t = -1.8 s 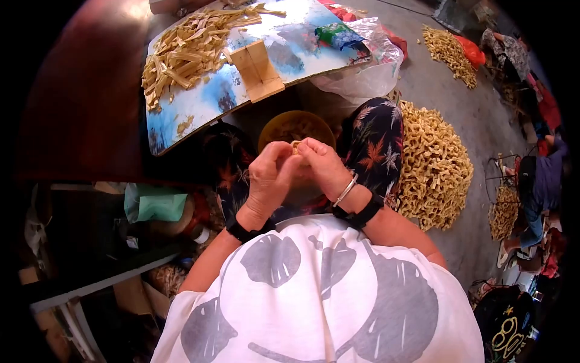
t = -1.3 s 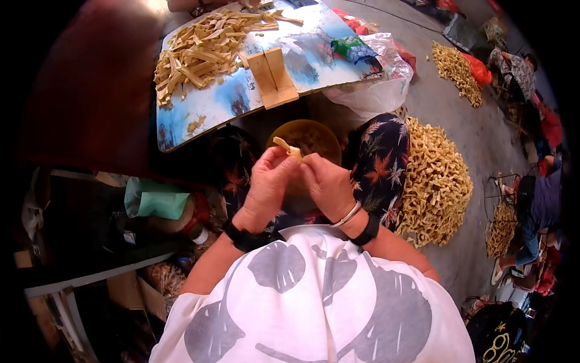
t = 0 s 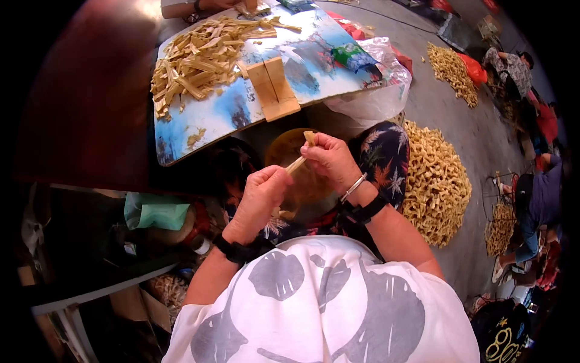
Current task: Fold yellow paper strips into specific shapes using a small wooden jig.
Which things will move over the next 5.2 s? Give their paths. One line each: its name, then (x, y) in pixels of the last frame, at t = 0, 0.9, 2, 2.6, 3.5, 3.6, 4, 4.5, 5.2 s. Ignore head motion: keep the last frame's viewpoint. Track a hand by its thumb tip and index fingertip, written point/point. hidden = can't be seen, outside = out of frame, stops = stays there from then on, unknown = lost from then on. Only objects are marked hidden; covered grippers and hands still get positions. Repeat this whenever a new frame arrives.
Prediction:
yellow strip: (295, 164) (256, 82) hidden (317, 184) (308, 175) (307, 177) (298, 162) (307, 170) (310, 175)
left hand: (286, 170)/(290, 183) (252, 85)/(254, 88) (303, 179)/(311, 182) (309, 180)/(319, 172) (296, 168)/(296, 168) (291, 167)/(291, 167) (303, 175)/(305, 166) (295, 169)/(294, 171) (301, 183)/(305, 187)
right hand: (303, 146)/(305, 149) (287, 76)/(290, 75) (301, 199)/(300, 192) (322, 167)/(323, 173) (320, 180)/(320, 179) (319, 186)/(322, 186) (315, 178)/(318, 168) (297, 182)/(300, 174) (299, 177)/(301, 173)

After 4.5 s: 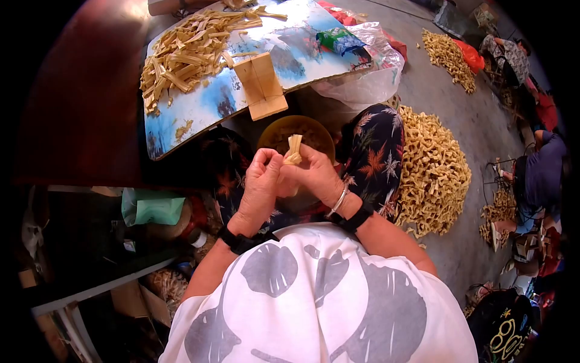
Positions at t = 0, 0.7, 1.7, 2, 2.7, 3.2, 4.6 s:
yellow strip: (293, 154) (296, 159) (240, 88) (240, 93) (284, 151) (289, 169) (295, 169)
left hand: (280, 154)/(280, 157) (286, 168)/(291, 172) (241, 78)/(243, 84) (238, 96)/(244, 95) (283, 157)/(287, 157) (287, 167)/(288, 165) (289, 162)/(291, 154)
right hand: (282, 167)/(286, 159) (284, 162)/(287, 157) (273, 73)/(276, 71) (309, 92)/(314, 91) (286, 178)/(288, 175) (302, 173)/(302, 167) (303, 164)/(290, 164)

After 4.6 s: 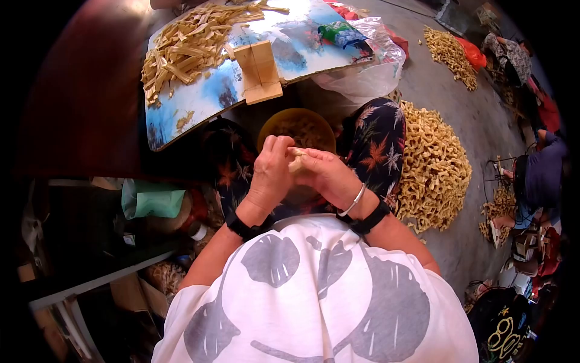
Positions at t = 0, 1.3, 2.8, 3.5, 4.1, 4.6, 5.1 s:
yellow strip: (295, 159) (299, 138) (268, 100) (247, 65) (279, 128) (304, 159) (289, 174)
left hand: (290, 151)/(292, 144) (287, 156)/(289, 155) (258, 112)/(255, 111) (241, 66)/(241, 70) (275, 131)/(282, 128) (293, 158)/(302, 162) (280, 179)/(289, 171)
right hand: (304, 153)/(291, 154) (289, 148)/(293, 138) (280, 85)/(274, 91) (276, 61)/(278, 58) (300, 129)/(308, 113) (287, 184)/(286, 180) (290, 166)/(290, 171)

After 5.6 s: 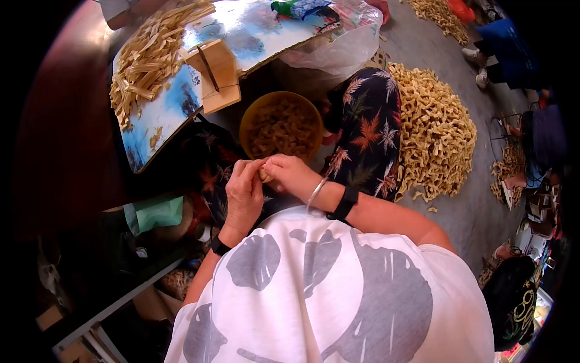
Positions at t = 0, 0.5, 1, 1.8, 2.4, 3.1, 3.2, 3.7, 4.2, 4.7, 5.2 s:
yellow strip: (265, 172) (263, 160) (243, 147) (254, 160) (242, 142) (202, 68) (202, 69) (223, 120) (264, 153) (274, 161) hidden
left hand: (257, 173)/(263, 163) (257, 162)/(254, 160) (248, 155)/(252, 143) (241, 170)/(248, 176) (236, 148)/(245, 157) (197, 72)/(196, 74) (198, 73)/(197, 75) (222, 127)/(229, 121) (255, 156)/(265, 160) (254, 164)/(263, 152) (272, 154)/(275, 144)
right hand: (265, 166)/(261, 174) (265, 153)/(264, 162) (258, 157)/(261, 155) (253, 140)/(253, 130) (240, 123)/(243, 122) (230, 56)/(233, 52) (235, 54)/(235, 50) (271, 110)/(282, 94) (248, 157)/(248, 152) (273, 145)/(277, 152) (265, 149)/(266, 149)

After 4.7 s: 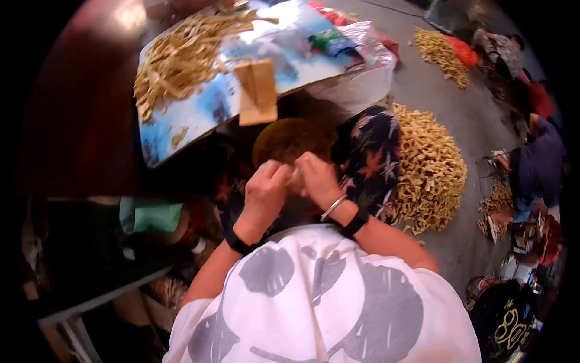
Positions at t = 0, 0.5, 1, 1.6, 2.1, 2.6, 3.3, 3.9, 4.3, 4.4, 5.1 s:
yellow strip: (295, 178) hidden hidden (272, 155) (292, 159) (278, 167) (255, 90) (249, 90) (228, 120) (237, 132) hidden
knotted yellow piece: hidden hidden hidden hidden hidden hidden hidden (275, 79) (301, 105) (302, 115) (313, 135)
left hand: (276, 178)/(286, 168) (296, 171)/(299, 162) (284, 170)/(287, 168) (275, 163)/(276, 156) (284, 172)/(284, 178) (274, 165)/(275, 165) (241, 95)/(238, 95) (243, 93)/(241, 94) (229, 125)/(234, 126) (238, 137)/(244, 136) (256, 133)/(243, 118)
right hand: (295, 164)/(297, 171) (286, 167)/(285, 167) (291, 163)/(292, 163) (287, 164)/(290, 157) (284, 165)/(286, 167) (280, 168)/(283, 166) (267, 80)/(271, 86) (274, 81)/(279, 76) (306, 95)/(297, 105) (306, 107)/(301, 117) (315, 117)/(318, 120)

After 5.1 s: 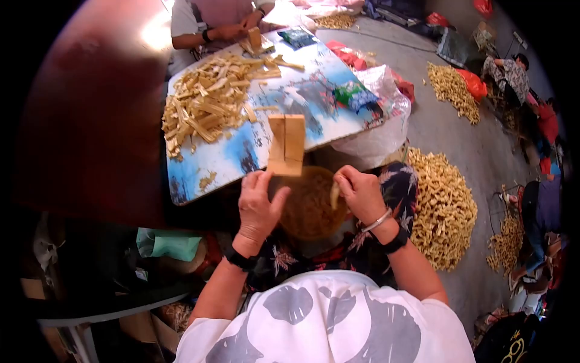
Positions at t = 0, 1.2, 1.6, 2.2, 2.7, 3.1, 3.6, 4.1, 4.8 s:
long yellow strip: hidden hidden (383, 249) (442, 239) (484, 250) (447, 245) (430, 229) (441, 161) (340, 227)
left hand: (283, 188)/(272, 174) (298, 167)/(289, 166) (292, 165)/(284, 159) (343, 182)/(349, 169) (445, 273)/(456, 263) (484, 244)/(477, 248) (476, 232)/(475, 218) (467, 157)/(477, 148) (324, 203)/(335, 205)
right hand: (338, 176)/(340, 178) (391, 265)/(390, 263) (389, 251)/(389, 247) (453, 232)/(449, 235) (544, 244)/(541, 228) (417, 248)/(420, 234) (449, 235)/(455, 230) (426, 223)/(433, 210) (399, 160)/(402, 156)

